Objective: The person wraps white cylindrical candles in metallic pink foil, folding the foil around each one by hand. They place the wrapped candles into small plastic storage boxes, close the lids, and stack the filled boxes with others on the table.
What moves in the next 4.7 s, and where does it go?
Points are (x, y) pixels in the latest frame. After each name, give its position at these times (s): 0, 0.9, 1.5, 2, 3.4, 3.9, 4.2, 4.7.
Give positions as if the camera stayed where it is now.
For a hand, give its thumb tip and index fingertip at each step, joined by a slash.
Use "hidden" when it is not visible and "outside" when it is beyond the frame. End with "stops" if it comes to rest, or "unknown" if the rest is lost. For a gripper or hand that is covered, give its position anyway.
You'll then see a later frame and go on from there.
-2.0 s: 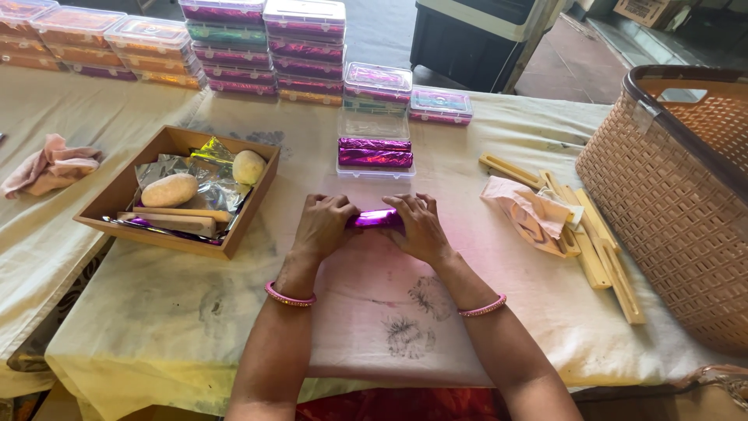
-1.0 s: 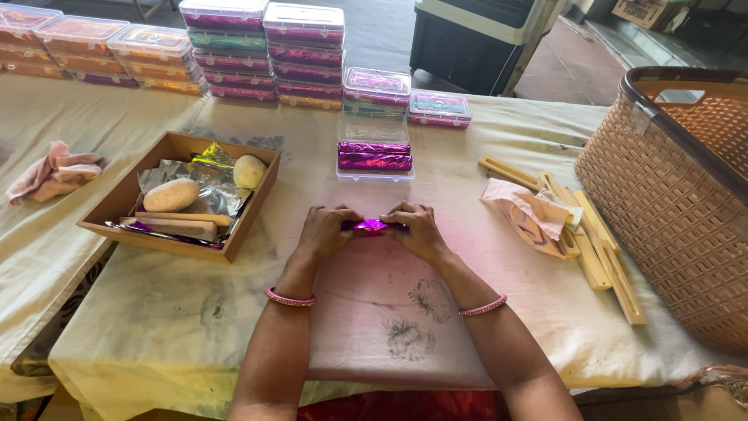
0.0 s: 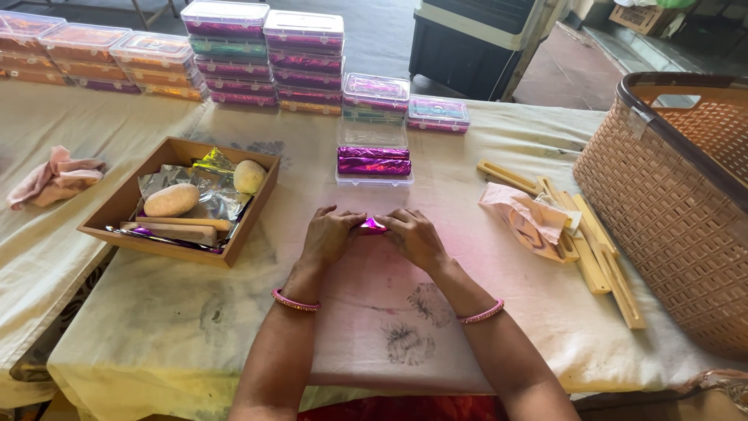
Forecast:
candle wrapped in metallic pink foil: (372, 227) (374, 227) (384, 224) (382, 218) (341, 165) (345, 167) (347, 167) (342, 177)
left hand: (365, 226)/(365, 217) (368, 228)/(370, 217) (368, 225)/(371, 216) (369, 220)/(358, 217) (344, 198)/(332, 212) (345, 199)/(333, 213) (346, 198)/(332, 212) (345, 201)/(331, 207)
right hand: (387, 233)/(378, 218) (387, 234)/(382, 223) (392, 231)/(382, 217) (397, 225)/(383, 212) (379, 177)/(374, 165) (382, 172)/(375, 166) (382, 168)/(375, 166) (371, 171)/(376, 149)

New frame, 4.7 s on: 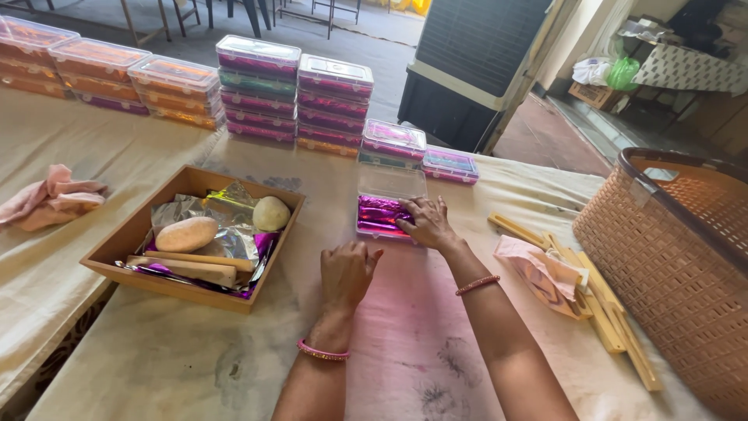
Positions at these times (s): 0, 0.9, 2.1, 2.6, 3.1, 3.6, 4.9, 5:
candle wrapped in metallic pink foil: (385, 229) (406, 256) hidden hidden hidden hidden hidden hidden
clear plastic box with hinged lid: (389, 220) (403, 241) stops
pale peach wiping cloth: (540, 272) (540, 272) (431, 272) (421, 250) (434, 245) (401, 253) (416, 262) (433, 257)
left hand: (382, 252)/(365, 256) (394, 264)/(372, 218) (392, 279)/(383, 257) (397, 281)/(367, 229) (391, 287)/(361, 230) (399, 285)/(347, 218) (399, 283)/(356, 224) (399, 287)/(355, 224)
right hand: (398, 219)/(402, 198) (458, 214)/(457, 219) (403, 267)/(401, 259) (404, 236)/(404, 237) (407, 235)/(411, 224) (388, 253)/(378, 248) (396, 256)/(394, 256) (408, 243)/(415, 255)

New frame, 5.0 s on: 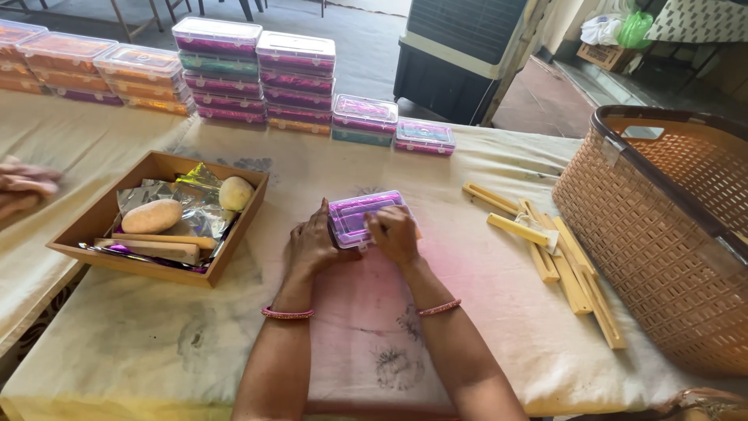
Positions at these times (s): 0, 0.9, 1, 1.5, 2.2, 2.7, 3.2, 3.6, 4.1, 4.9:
pale peach wiping cloth: (396, 228) (392, 207) (397, 209) (379, 241) (385, 236) (378, 230) (403, 208) (370, 215) (362, 235) (400, 199)
left hand: (363, 259)/(319, 199) (363, 258)/(320, 199) (363, 259)/(321, 199) (358, 247)/(322, 198) (363, 250)/(322, 198) (352, 242)/(323, 198) (365, 251)/(320, 196) (362, 242)/(314, 189) (351, 239)/(317, 189) (372, 250)/(334, 195)
right hand: (367, 215)/(377, 227) (360, 206)/(372, 189) (366, 204)/(379, 191) (342, 228)/(388, 231) (362, 209)/(375, 221) (332, 233)/(336, 212) (367, 202)/(379, 188) (323, 222)/(334, 191) (343, 261)/(343, 229) (368, 201)/(387, 176)

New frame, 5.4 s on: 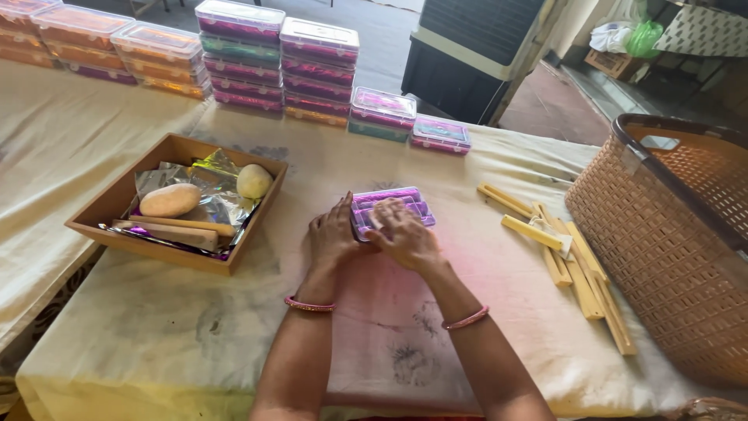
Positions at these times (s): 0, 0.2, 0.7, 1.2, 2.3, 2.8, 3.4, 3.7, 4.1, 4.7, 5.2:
pale peach wiping cloth: (393, 219) (382, 226) (428, 225) (375, 222) (382, 217) (411, 207) (420, 222) (407, 235) (404, 230) (409, 203) (384, 224)
left hand: (381, 244)/(347, 191) (373, 244)/(348, 191) (379, 254)/(345, 195) (363, 232)/(345, 193) (368, 236)/(345, 192) (381, 251)/(345, 194) (379, 251)/(343, 193) (376, 247)/(344, 192) (376, 246)/(344, 193) (378, 249)/(337, 194) (367, 234)/(336, 191)
right hand: (366, 233)/(377, 204) (361, 247)/(363, 221) (402, 233)/(414, 221) (342, 240)/(355, 207) (350, 226)/(360, 204) (384, 204)/(393, 193) (388, 214)/(410, 213) (369, 223)/(389, 222) (375, 221)/(388, 230) (370, 205)/(393, 185) (352, 247)/(355, 208)

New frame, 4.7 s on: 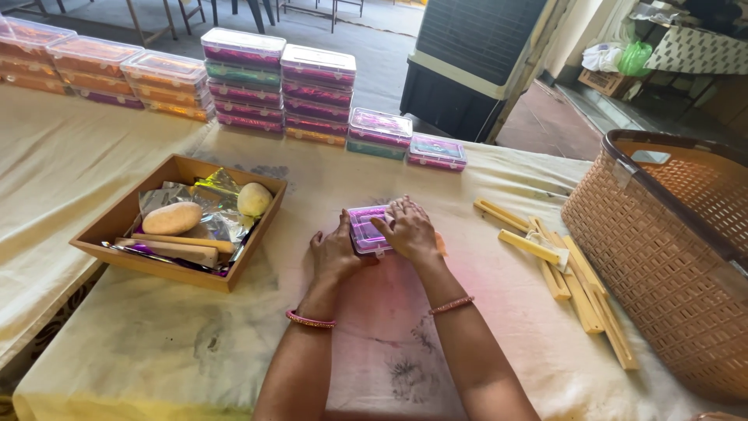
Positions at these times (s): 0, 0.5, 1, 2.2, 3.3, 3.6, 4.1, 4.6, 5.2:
pale peach wiping cloth: (410, 218) (387, 238) (378, 232) (385, 234) (389, 233) (417, 230) (392, 214) (392, 238) (414, 217)
left hand: (381, 263)/(339, 209) (370, 248)/(338, 207) (372, 249)/(340, 203) (375, 245)/(354, 208) (380, 257)/(360, 210) (386, 257)/(362, 211) (389, 256)/(351, 202) (387, 256)/(355, 204) (394, 256)/(358, 209)
right hand: (372, 220)/(394, 200) (356, 261)/(358, 223) (357, 240)/(357, 217) (367, 240)/(366, 227) (368, 241)/(370, 222) (396, 225)/(412, 215) (367, 224)/(381, 198) (386, 249)/(376, 228) (392, 227)/(405, 203)

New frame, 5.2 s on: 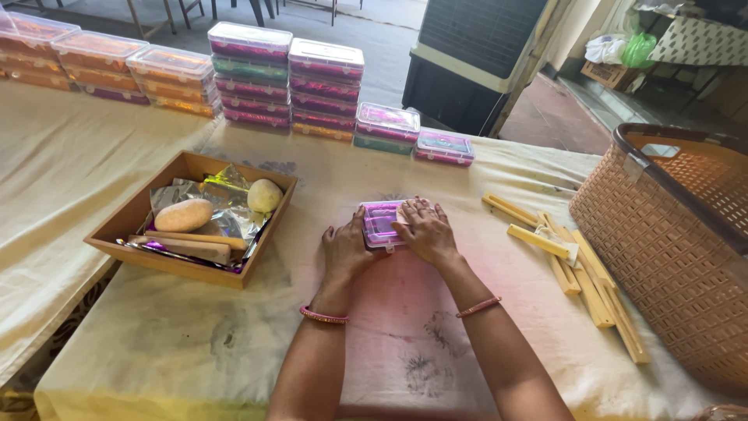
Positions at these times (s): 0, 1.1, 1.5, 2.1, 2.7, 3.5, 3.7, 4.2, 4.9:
pale peach wiping cloth: (415, 214) (421, 216) (420, 229) (392, 235) (417, 225) (419, 224) (395, 231) (419, 220) (382, 223)
left hand: (395, 253)/(359, 206) (394, 252)/(358, 206) (395, 253)/(359, 206) (377, 244)/(359, 204) (394, 252)/(361, 204) (395, 253)/(362, 205) (386, 249)/(361, 206) (396, 255)/(360, 206) (375, 241)/(349, 199)
right hand: (394, 224)/(406, 200) (397, 221)/(411, 204) (394, 229)/(420, 220) (374, 251)/(378, 229) (397, 230)/(408, 212) (397, 231)/(409, 214) (375, 246)/(381, 222) (398, 228)/(415, 209) (356, 243)/(362, 209)

